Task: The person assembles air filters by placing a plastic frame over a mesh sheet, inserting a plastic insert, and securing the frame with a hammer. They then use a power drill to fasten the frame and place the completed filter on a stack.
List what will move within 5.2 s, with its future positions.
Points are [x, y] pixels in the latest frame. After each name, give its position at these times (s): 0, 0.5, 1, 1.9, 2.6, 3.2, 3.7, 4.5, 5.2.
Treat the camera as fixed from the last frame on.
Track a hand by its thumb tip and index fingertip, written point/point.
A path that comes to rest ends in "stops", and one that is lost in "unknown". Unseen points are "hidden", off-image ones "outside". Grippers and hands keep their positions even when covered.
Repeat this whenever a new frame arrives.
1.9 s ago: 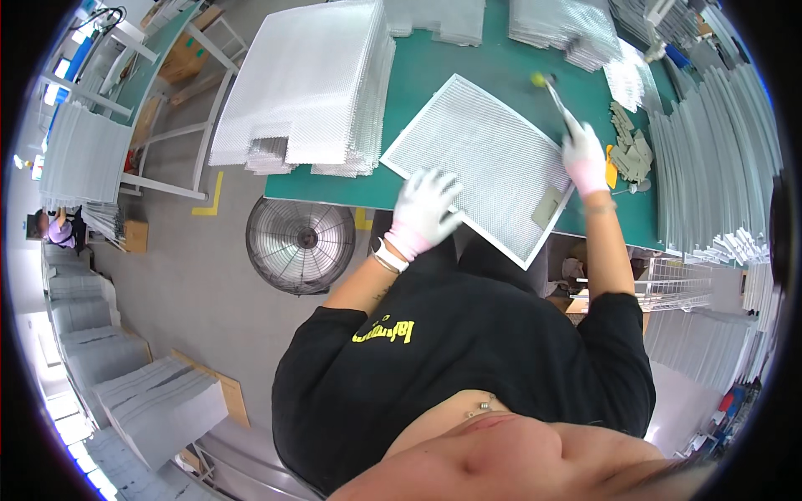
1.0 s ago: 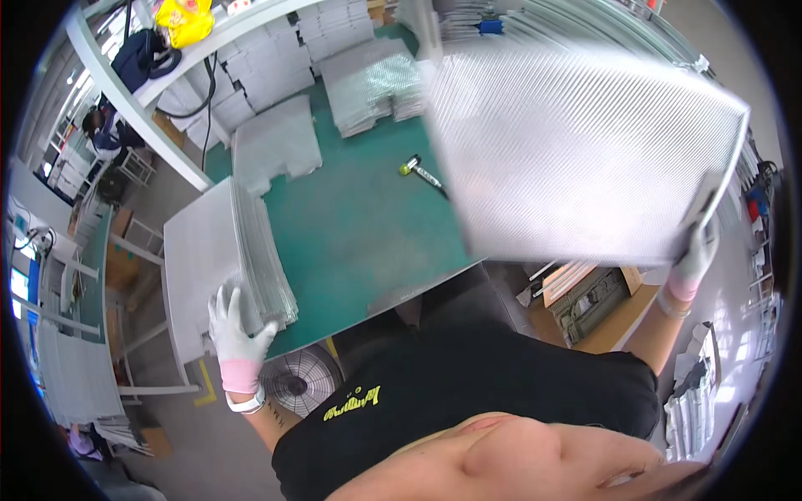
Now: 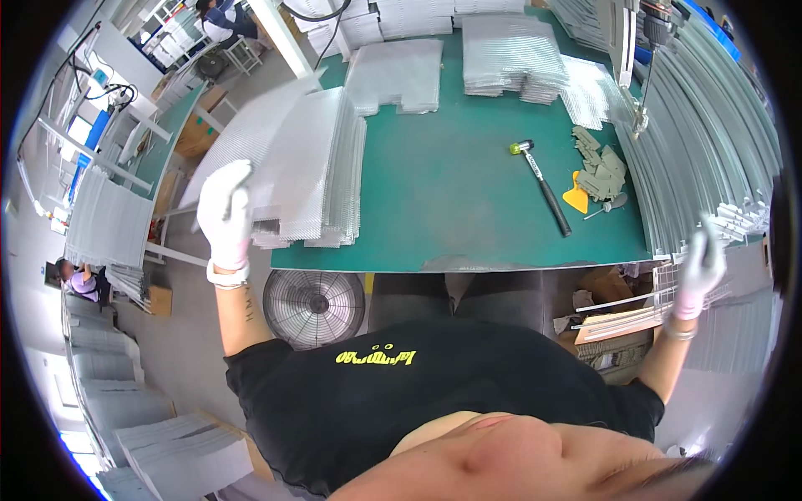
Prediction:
notched mesh sheet: [251, 144] [356, 204] [353, 190] [430, 156] [460, 200] [460, 200] [460, 200] hidden hidden
notched mesh sheet: [244, 138] [336, 192] [331, 177] [221, 131] [288, 167] stops
notched mesh sheet: [395, 75] [395, 75] [395, 75] [395, 75] [395, 75] [391, 75] [386, 47] [455, 189] [455, 196]
left hand: [244, 189]/[246, 169] [414, 289]/[413, 256] [268, 253]/[261, 245] [187, 234]/[192, 216] [383, 255]/[383, 234] [440, 247]/[433, 221] [440, 247]/[434, 218] [422, 226]/[390, 193] [422, 229]/[396, 197]
right hand: [703, 230]/[706, 210] [443, 221]/[420, 219] [419, 222]/[404, 192] [508, 196]/[505, 169] [445, 122]/[448, 106] [420, 85]/[434, 73] [429, 29]/[435, 9] [499, 214]/[516, 176] [495, 219]/[507, 185]

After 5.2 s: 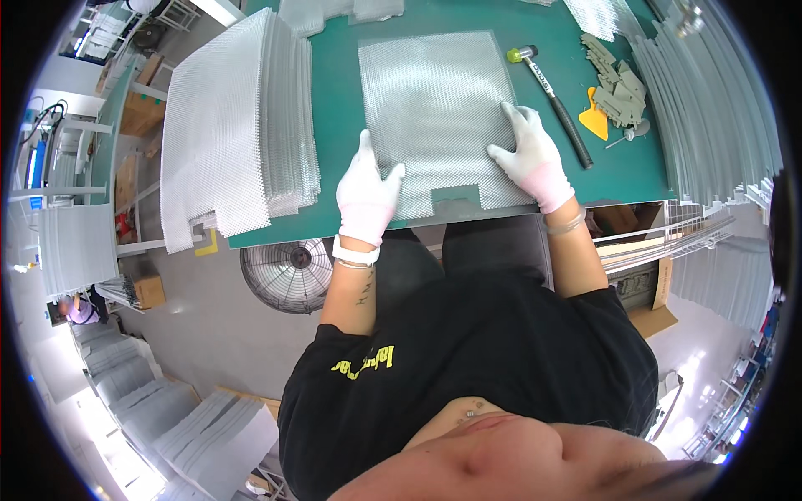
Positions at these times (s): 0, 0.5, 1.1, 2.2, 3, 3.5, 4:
notched mesh sheet: outside outside outside outside outside [447, 119] [442, 125]
left hand: [401, 167]/[361, 131] [402, 163]/[362, 129] [418, 141]/[404, 127] [414, 186]/[389, 151] [395, 168]/[373, 133] [401, 182]/[362, 148] [404, 183]/[368, 154]
right hand: [495, 146]/[507, 104] [493, 141]/[505, 102] [510, 107]/[516, 72] outside [609, 3]/outside [522, 176]/[528, 144] [510, 172]/[516, 142]

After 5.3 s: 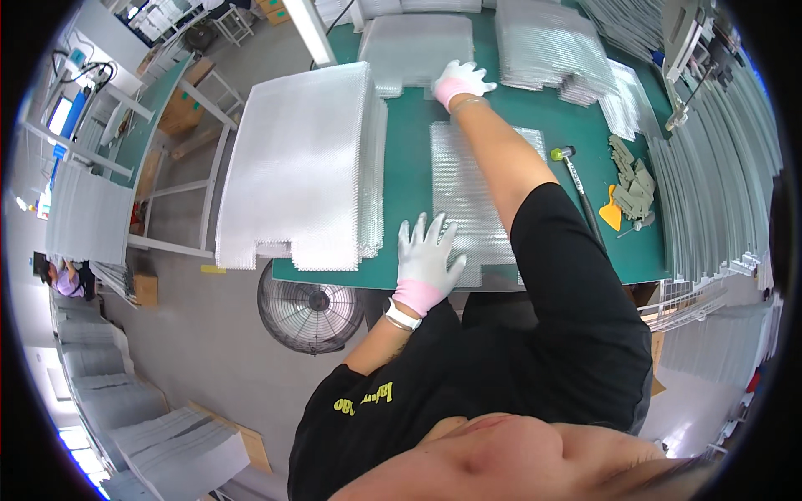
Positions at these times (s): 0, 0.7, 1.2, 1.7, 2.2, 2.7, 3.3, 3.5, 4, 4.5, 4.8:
notched mesh sheet: [416, 51] [425, 49] [416, 45] [422, 44] [412, 44] [472, 54] [504, 188] [505, 209] [503, 212] [492, 208] [488, 198]
notched mesh sheet: hidden hidden hidden hidden hidden [472, 52] [500, 185] [502, 207] stops
left hand: [462, 256]/[453, 222] [474, 248]/[462, 215] [473, 245]/[460, 213] [469, 248]/[457, 216] [465, 251]/[455, 218] [463, 254]/[448, 211] [445, 240]/[419, 203] [452, 241]/[412, 204] [452, 245]/[419, 204] [426, 222]/[409, 191] [427, 211]/[410, 177]
right hand: [452, 78]/[463, 64] [435, 81]/[460, 61] [447, 69]/[462, 60] [447, 24]/[461, 4] [446, 12]/outside [557, 69]/[561, 47] [560, 245]/[578, 213] [559, 246]/[579, 214] [549, 251]/[574, 220] [559, 240]/[558, 216] [562, 234]/[561, 211]

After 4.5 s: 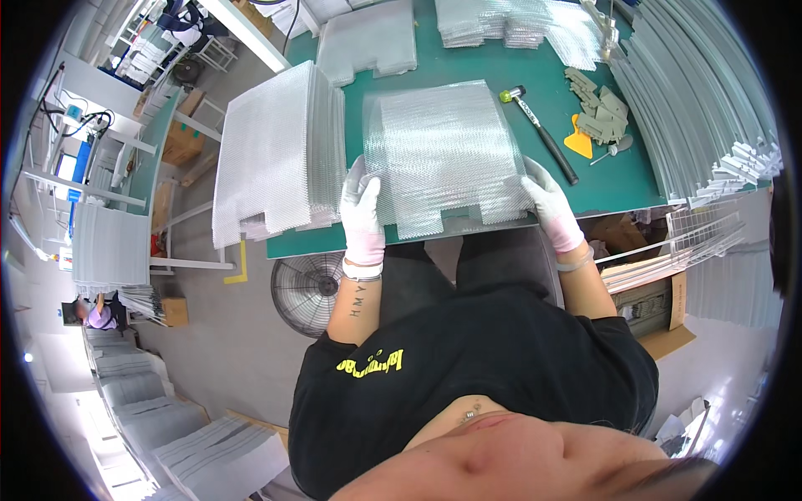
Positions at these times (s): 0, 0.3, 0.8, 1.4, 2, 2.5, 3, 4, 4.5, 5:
notched mesh sheet: [441, 157] [431, 148] [437, 166] [435, 68] [365, 46] stops
notched mesh sheet: [451, 158] [450, 157] [450, 167] [447, 160] [445, 160] [440, 159] [448, 147] [441, 159] [442, 150] [432, 152]
left hand: [375, 179]/[362, 158] [369, 167]/[354, 144] [381, 163]/[362, 137] [337, 124]/[325, 92] [340, 53]/[309, 32] [462, 305]/[465, 291] [477, 325]/[482, 310] [473, 319]/[478, 303] [362, 190]/[366, 170] [372, 186]/[369, 171]
right hand: [523, 177]/[522, 156] [524, 170]/[523, 150] [516, 164]/[512, 149] [502, 185]/[508, 147] [502, 184]/[504, 148] [500, 172]/[494, 147] [501, 148]/[497, 122] [493, 132]/[487, 93] [516, 154]/[517, 111] [500, 169]/[498, 131]

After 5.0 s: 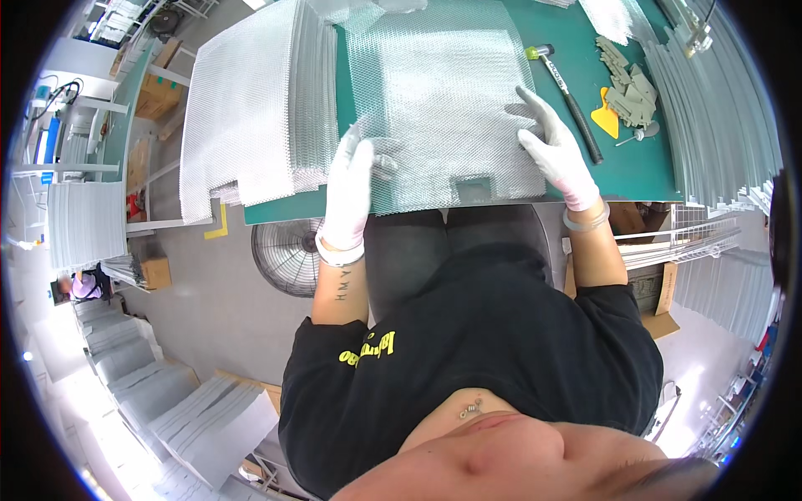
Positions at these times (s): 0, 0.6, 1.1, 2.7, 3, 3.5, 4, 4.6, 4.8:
notched mesh sheet: [445, 106] [470, 81] [516, 18] [465, 96] [479, 107] [472, 97] [473, 97] [471, 101] [457, 97]
left hand: [370, 143]/[366, 124] [392, 159]/[400, 148] [429, 200]/[420, 180] [413, 184]/[398, 153] [402, 185]/[397, 155] [414, 185]/[391, 153] [418, 185]/[391, 149] [400, 176]/[390, 150] [375, 178]/[382, 158]
right hand: [522, 135]/[523, 92] [546, 125]/[555, 79] [604, 23]/outside [545, 156]/[552, 127] [564, 145]/[566, 123] [548, 153]/[555, 132] [554, 153]/[560, 131] [550, 156]/[555, 131] [545, 158]/[551, 132]

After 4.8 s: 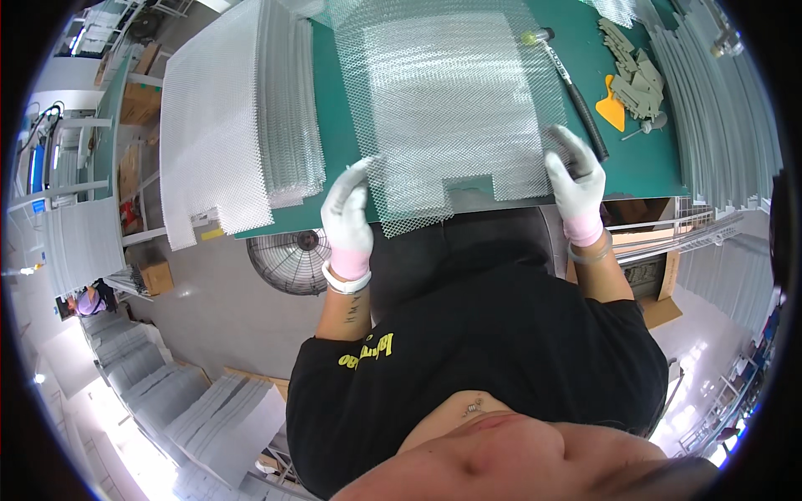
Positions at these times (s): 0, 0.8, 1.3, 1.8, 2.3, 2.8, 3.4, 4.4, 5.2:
notched mesh sheet: hidden hidden hidden outside [501, 22] [456, 81] [453, 96] stops
notched mesh sheet: hidden hidden hidden hidden hidden outside outside outside [482, 51]
left hand: [362, 188]/[368, 164] [405, 180]/[371, 149] [401, 179]/[385, 139] [414, 169]/[405, 134] [366, 161]/[332, 115] [414, 167]/[373, 125] [411, 163]/[390, 130] [404, 174]/[373, 127] [430, 156]/[398, 114]
right hand: [546, 156]/[553, 127] [523, 165]/[531, 135] [543, 140]/[548, 113] unknown

